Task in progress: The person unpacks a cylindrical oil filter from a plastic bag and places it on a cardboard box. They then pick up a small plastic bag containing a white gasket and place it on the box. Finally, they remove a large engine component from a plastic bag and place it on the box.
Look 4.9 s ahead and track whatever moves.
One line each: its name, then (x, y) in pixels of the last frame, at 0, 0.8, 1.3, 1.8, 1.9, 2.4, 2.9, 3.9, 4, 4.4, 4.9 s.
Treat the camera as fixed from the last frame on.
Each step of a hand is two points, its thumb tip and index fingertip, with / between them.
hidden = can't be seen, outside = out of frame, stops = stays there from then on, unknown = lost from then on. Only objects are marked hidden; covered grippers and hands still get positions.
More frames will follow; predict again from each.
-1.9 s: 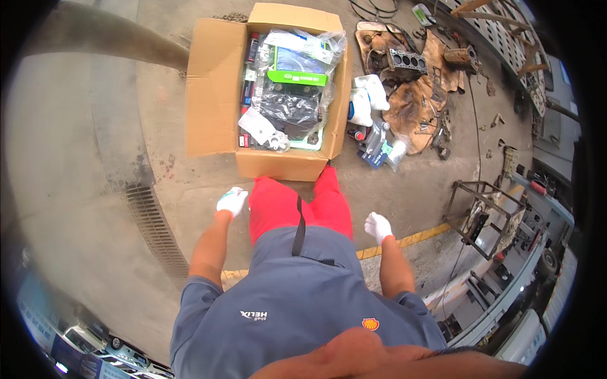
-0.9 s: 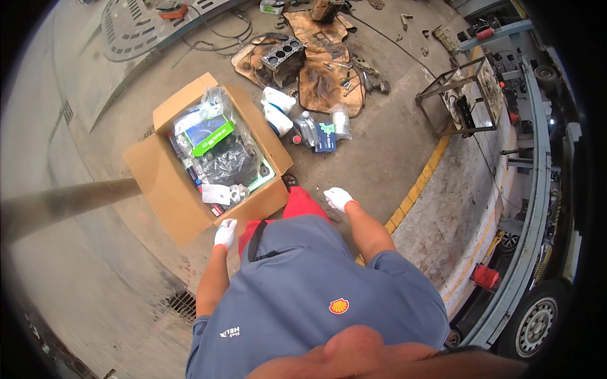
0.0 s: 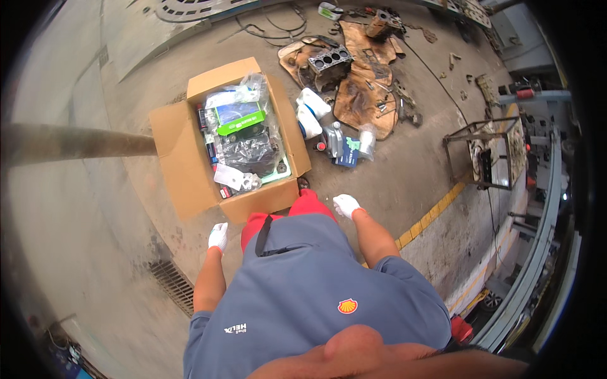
left hand: (225, 223)/(224, 226) (233, 273)/(231, 271) (208, 308)/(209, 305) (171, 299)/(175, 297) (162, 298)/(166, 297) (117, 248)/(117, 251) (79, 195)/(82, 195) (104, 63)/(106, 64) (108, 56)/(110, 57) (141, 36)/(144, 37) (180, 14)/(178, 18)
right hand: (332, 198)/(332, 204) (273, 221)/(277, 220) (226, 242)/(233, 240) (184, 221)/(191, 220) (139, 227)/(142, 225) (143, 188)/(150, 185) (114, 156)/(125, 158) (137, 130)/(135, 137) (139, 119)/(137, 126) (168, 37)/(169, 43) (131, 100)/(128, 101)

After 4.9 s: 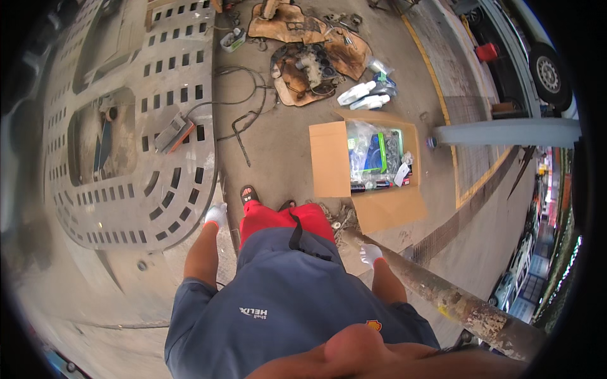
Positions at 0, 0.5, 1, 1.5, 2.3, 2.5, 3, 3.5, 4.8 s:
thin metal dipstick: hidden hidden hidden (306, 77) (303, 86) (301, 87) (300, 88) (303, 91) hidden
left hand: (223, 204)/(223, 207) (237, 174)/(240, 167) (297, 115)/(290, 115) (295, 93)/(290, 92) (303, 86)/(301, 85) (300, 90)/(299, 90) (299, 89)/(297, 90) (298, 87)/(297, 89) (282, 91)/(284, 95)
right hand: (358, 249)/(358, 252) (331, 224)/(330, 229) (355, 178)/(350, 178) (318, 122)/(311, 123) (295, 108)/(287, 110) (295, 108)/(286, 109) (293, 108)/(285, 110) (291, 111)/(282, 114) (291, 192)/(286, 194)

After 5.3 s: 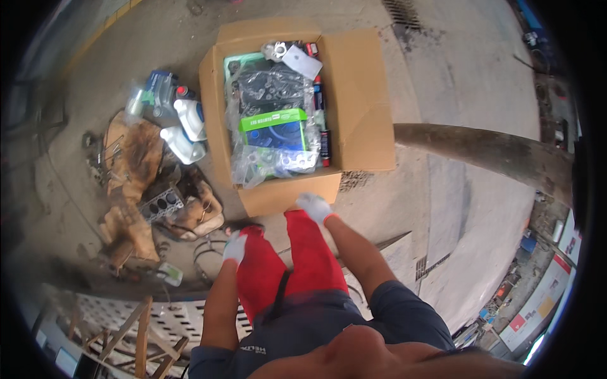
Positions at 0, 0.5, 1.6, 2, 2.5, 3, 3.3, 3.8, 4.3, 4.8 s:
small clear plastic bag of gaskets: (283, 162) (280, 162) (301, 192) (260, 201) (247, 249) (253, 237) (270, 228) (274, 222) (275, 235) (266, 230)
green and blue clutch set box: (275, 134) (275, 134) (275, 134) (275, 134) (280, 144) (269, 152) (270, 150) (277, 146) stops
left hand: (242, 241)/(243, 234) (254, 171)/(249, 154) (302, 187)/(303, 185) (262, 207)/(259, 202) (248, 251)/(248, 252) (254, 241)/(254, 237) (267, 233)/(267, 226) (280, 227)/(278, 224) (282, 235)/(278, 229) (275, 235)/(271, 231)
right hand: (297, 202)/(300, 197) (315, 170)/(321, 161) (313, 224)/(307, 223) (312, 179)/(314, 167) (279, 133)/(274, 110) (292, 204)/(285, 188) (292, 208)/(284, 197) (294, 184)/(293, 175) (301, 149)/(304, 143) (301, 164)/(303, 162)

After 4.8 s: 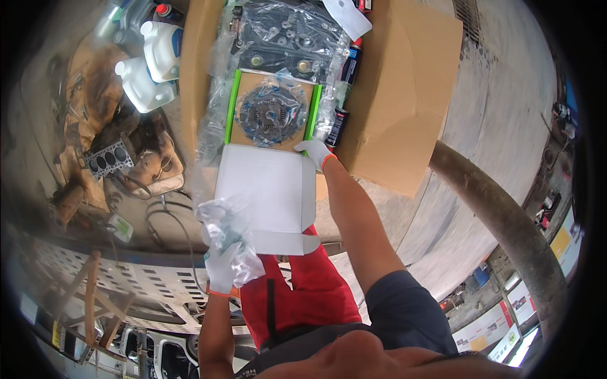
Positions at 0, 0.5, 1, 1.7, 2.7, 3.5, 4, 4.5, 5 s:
small clear plastic bag of gaskets: (228, 235) (291, 296) (248, 312) (230, 340) (209, 299) (182, 289) (182, 289) hidden hidden
green and blue clutch set box: (273, 114) (355, 189) (291, 216) (210, 260) (167, 284) stops
large clear plastic engine bag: (285, 47) (285, 47) (285, 47) (285, 47) (285, 47) (285, 47) (285, 47) (285, 47) (267, 89)
left hand: (238, 246)/(234, 236) (294, 318)/(288, 293) (250, 336)/(245, 323) (233, 349)/(230, 345) (196, 311)/(196, 309) (267, 246)/(269, 236) (220, 237)/(221, 229) (214, 176)/(204, 149) (227, 193)/(223, 195)
right hand: (295, 145)/(297, 142) (358, 229)/(354, 230) (329, 236)/(325, 238) (229, 272)/(233, 270) (311, 221)/(317, 220) (338, 234)/(339, 232) (344, 230)/(343, 234) (338, 242)/(334, 242) (310, 234)/(305, 234)

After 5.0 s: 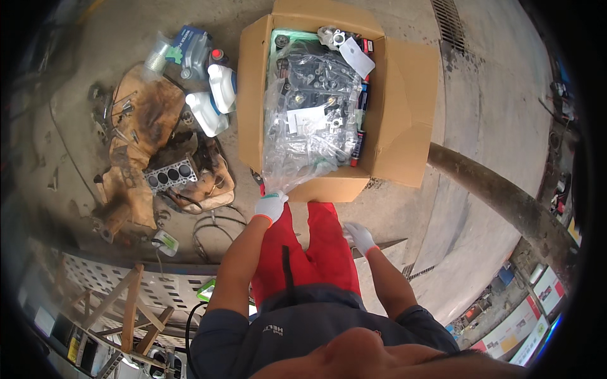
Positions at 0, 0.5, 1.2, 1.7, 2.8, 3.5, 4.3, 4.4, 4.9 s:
large clear plastic engine bag: (308, 118) (310, 118) (310, 117) (308, 120) (302, 126) (299, 131) (294, 128) (296, 132) (301, 132)
left hand: (287, 195)/(281, 198) (291, 210)/(288, 212) (287, 173)/(291, 181) (282, 177)/(286, 187) (269, 167)/(244, 167) (266, 164)/(248, 165) (263, 164)/(247, 166) (264, 163)/(249, 165) (267, 160)/(254, 156)
right hand: (348, 224)/(343, 226) (284, 190)/(281, 193) (285, 211)/(283, 204) (343, 199)/(338, 202) (351, 159)/(344, 160) (347, 158)/(338, 156) (338, 159)/(334, 155) (341, 160)/(336, 157) (347, 161)/(338, 158)

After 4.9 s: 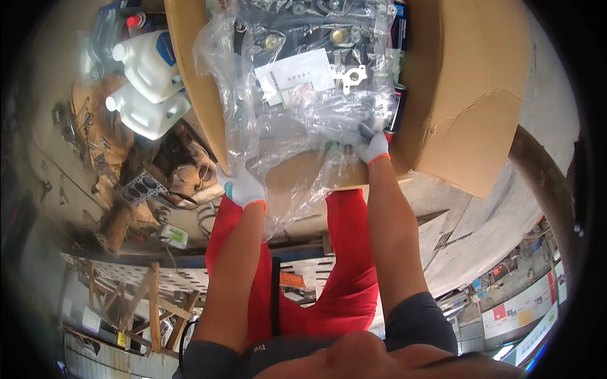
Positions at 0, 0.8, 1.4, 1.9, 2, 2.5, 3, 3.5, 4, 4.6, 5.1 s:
large clear plastic engine bag: (299, 95) (301, 93) (299, 79) (305, 83) (303, 84) (309, 89) (315, 96) (307, 94) (318, 83) (317, 136) (297, 105)
left hand: (242, 160)/(222, 155) (233, 189)/(234, 181) (264, 111)/(266, 111) (246, 114)/(244, 113) (240, 117)/(239, 113) (258, 157)/(261, 148) (254, 169)/(253, 162) (296, 146)/(290, 128) (310, 56)/(320, 66) (360, 183)/(349, 169) (332, 191)/(342, 171)
right hand: (377, 129)/(362, 125) (251, 80)/(236, 62) (267, 142)/(268, 137) (281, 178)/(277, 169) (282, 183)/(279, 175) (272, 165)/(271, 154) (272, 210)/(272, 189) (274, 202)/(268, 187) (310, 162)/(281, 145) (300, 288)/(296, 271) (335, 123)/(327, 113)

